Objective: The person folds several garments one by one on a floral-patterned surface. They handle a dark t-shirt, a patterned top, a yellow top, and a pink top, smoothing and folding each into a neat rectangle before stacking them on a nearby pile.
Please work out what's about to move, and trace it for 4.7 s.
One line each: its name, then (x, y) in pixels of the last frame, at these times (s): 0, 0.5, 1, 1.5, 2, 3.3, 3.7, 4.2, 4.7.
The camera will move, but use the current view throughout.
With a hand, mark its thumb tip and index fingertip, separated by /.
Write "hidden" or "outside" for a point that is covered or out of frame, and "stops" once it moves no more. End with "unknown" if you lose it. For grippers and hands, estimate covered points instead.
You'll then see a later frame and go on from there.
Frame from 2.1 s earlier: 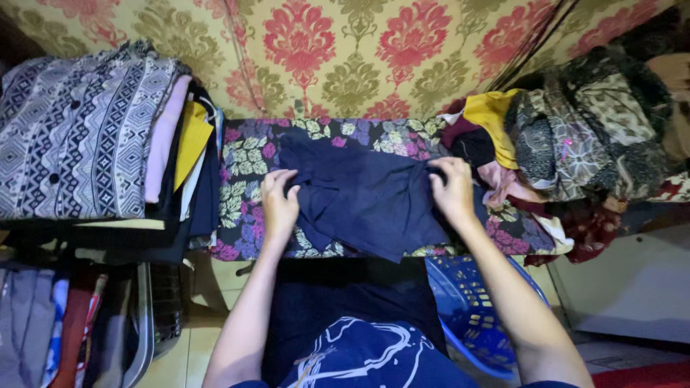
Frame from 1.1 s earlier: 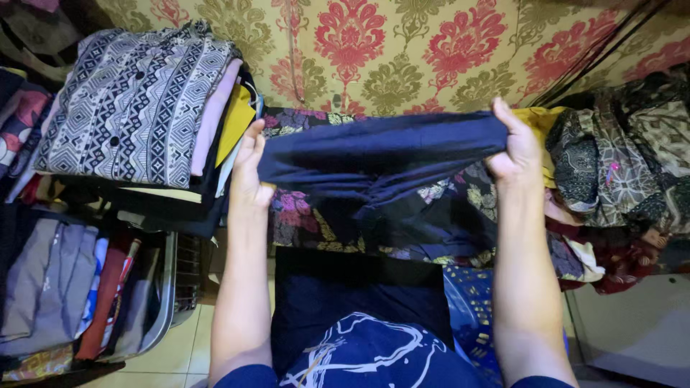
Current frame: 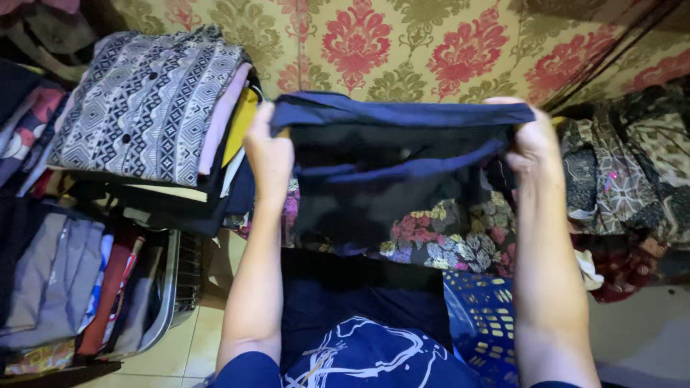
dark navy t-shirt: (388, 156) (400, 168) (427, 159) (411, 141) (389, 135) (403, 162) (420, 147) (409, 164) (408, 162)
left hand: (294, 116)/(283, 102) (355, 123)/(363, 112) (403, 158)/(402, 137) (330, 101)/(344, 83) (416, 162)/(422, 157) (354, 154)/(361, 126) (408, 181)/(394, 171) (378, 141)/(383, 131) (421, 189)/(416, 172)
right hand: (503, 102)/(493, 100) (449, 145)/(444, 126) (452, 132)/(443, 119) (521, 123)/(513, 108) (402, 145)/(391, 132) (492, 143)/(478, 122) (482, 131)/(477, 91) (488, 131)/(476, 119) (497, 124)/(501, 128)

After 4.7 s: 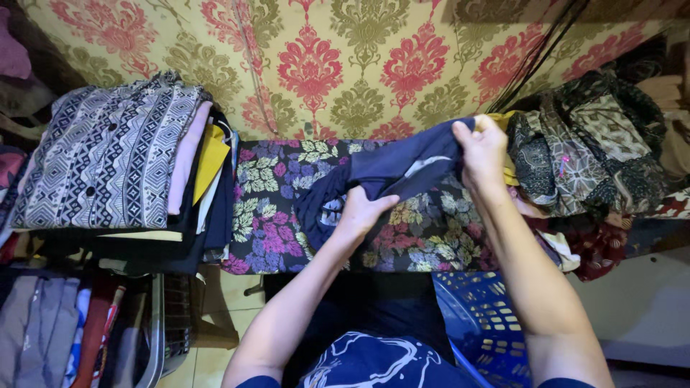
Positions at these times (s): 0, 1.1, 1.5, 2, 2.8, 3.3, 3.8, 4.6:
dark navy t-shirt: (379, 175) (360, 181) (373, 180) (373, 184) (367, 176) (388, 137) (375, 183) (367, 186)
left hand: (395, 198)/(389, 183) (396, 185)/(390, 167) (405, 199)/(400, 176) (381, 197)/(376, 173) (374, 122)/(381, 128) (286, 53)/(296, 58) (346, 145)/(350, 114) (349, 154)/(329, 121)
right hand: (456, 125)/(461, 128) (406, 150)/(403, 150) (450, 127)/(445, 128) (434, 146)/(430, 137) (365, 194)/(381, 180) (490, 111)/(484, 115) (400, 156)/(399, 143) (389, 171)/(388, 165)

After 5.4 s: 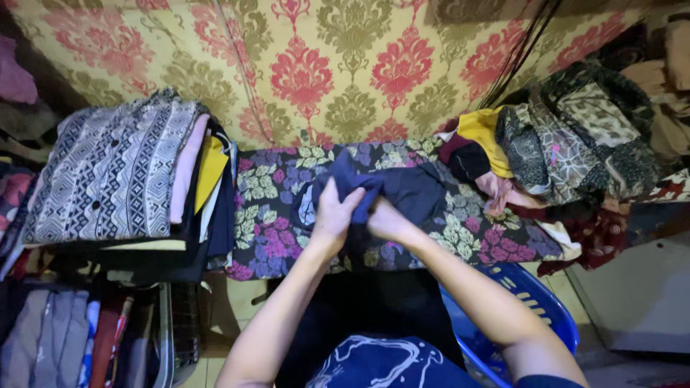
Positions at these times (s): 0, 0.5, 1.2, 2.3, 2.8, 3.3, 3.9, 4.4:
dark navy t-shirt: (377, 189) (368, 193) (376, 201) (370, 196) (370, 200) (377, 201) (406, 191) (379, 166)
left hand: (362, 193)/(354, 172) (370, 215)/(371, 205) (320, 179)/(334, 175) (330, 178)/(331, 164) (362, 200)/(355, 168) (345, 199)/(338, 170) (298, 203)/(295, 200) (152, 120)/(143, 110)
right hand: (359, 211)/(353, 208) (379, 180)/(371, 176) (425, 168)/(426, 171) (413, 198)/(410, 196) (393, 187)/(386, 186) (429, 171)/(417, 143) (517, 151)/(523, 133) unknown

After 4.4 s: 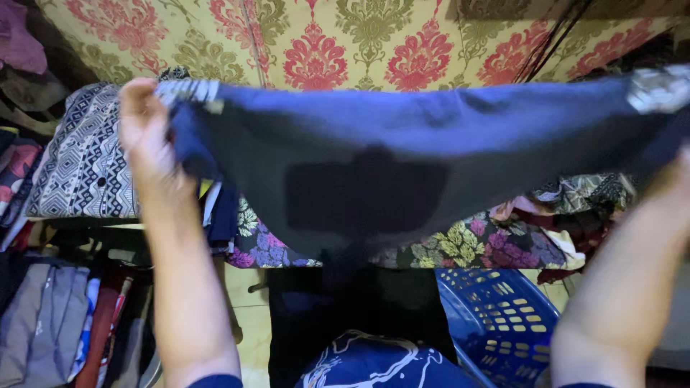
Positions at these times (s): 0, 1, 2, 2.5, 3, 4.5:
dark navy t-shirt: (394, 162) (372, 200) (368, 158) (368, 179) (385, 141) (462, 129)
left hand: (162, 98)/(152, 87) (338, 272)/(330, 266) (255, 145)/(252, 124) (360, 164)/(366, 146) (260, 109)/(267, 91) (377, 165)/(384, 133)

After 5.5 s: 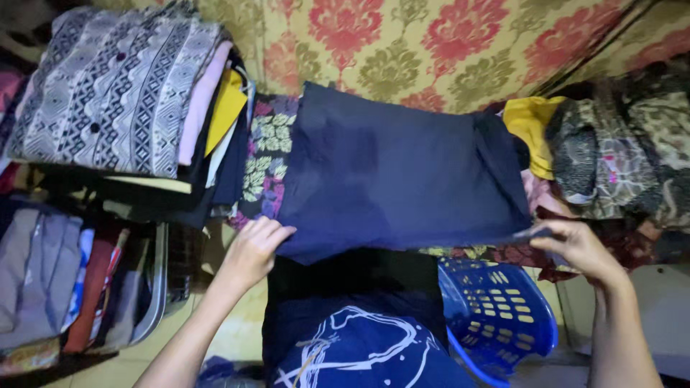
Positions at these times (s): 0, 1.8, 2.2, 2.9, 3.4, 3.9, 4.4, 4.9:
dark navy t-shirt: (399, 178) (431, 45) (382, 164) (382, 183) (380, 181) (373, 183) (373, 194) (373, 188)
left hand: (270, 244)/(293, 227) outside (262, 172)/(264, 169) (282, 210)/(273, 194) (324, 190)/(315, 158) (303, 102)/(278, 83) (297, 109)/(292, 97) (288, 114)/(300, 98)
right hand: (535, 242)/(531, 237) (666, 22)/outside (498, 193)/(505, 179) (492, 219)/(501, 204) (442, 193)/(446, 166) (453, 133)/(463, 119) (464, 145)/(465, 133) (482, 157)/(479, 146)

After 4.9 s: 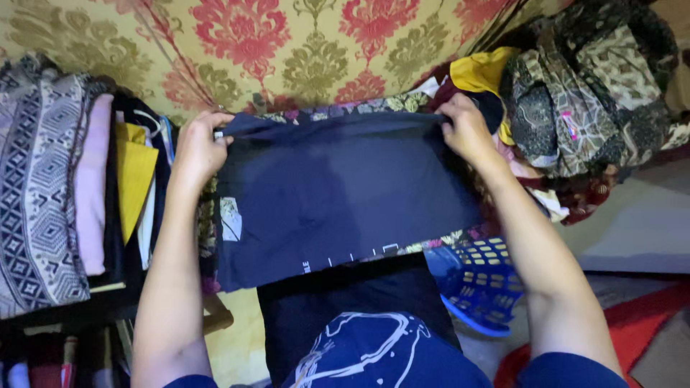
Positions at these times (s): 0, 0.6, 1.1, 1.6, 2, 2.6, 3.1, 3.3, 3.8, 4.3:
dark navy t-shirt: (340, 194) (360, 221) (354, 217) (361, 216) (353, 212) (411, 184) (383, 219) (370, 213) (378, 221) (378, 221)
left hand: (225, 142)/(231, 121) (250, 242)/(271, 228) (322, 220)/(316, 203) (341, 195)/(333, 172) (342, 201)/(330, 164) (455, 218)/(438, 174) (311, 175)/(352, 166) (321, 191)/(330, 178) (339, 199)/(322, 167) (370, 202)/(344, 172)
right hand: (446, 127)/(440, 116) (491, 179)/(479, 171) (401, 193)/(396, 186) (434, 171)/(443, 150) (457, 173)/(476, 158) (552, 140)/(541, 132) (410, 187)/(399, 149) (417, 163)/(405, 135) (429, 171)/(436, 142) (395, 190)/(413, 160)

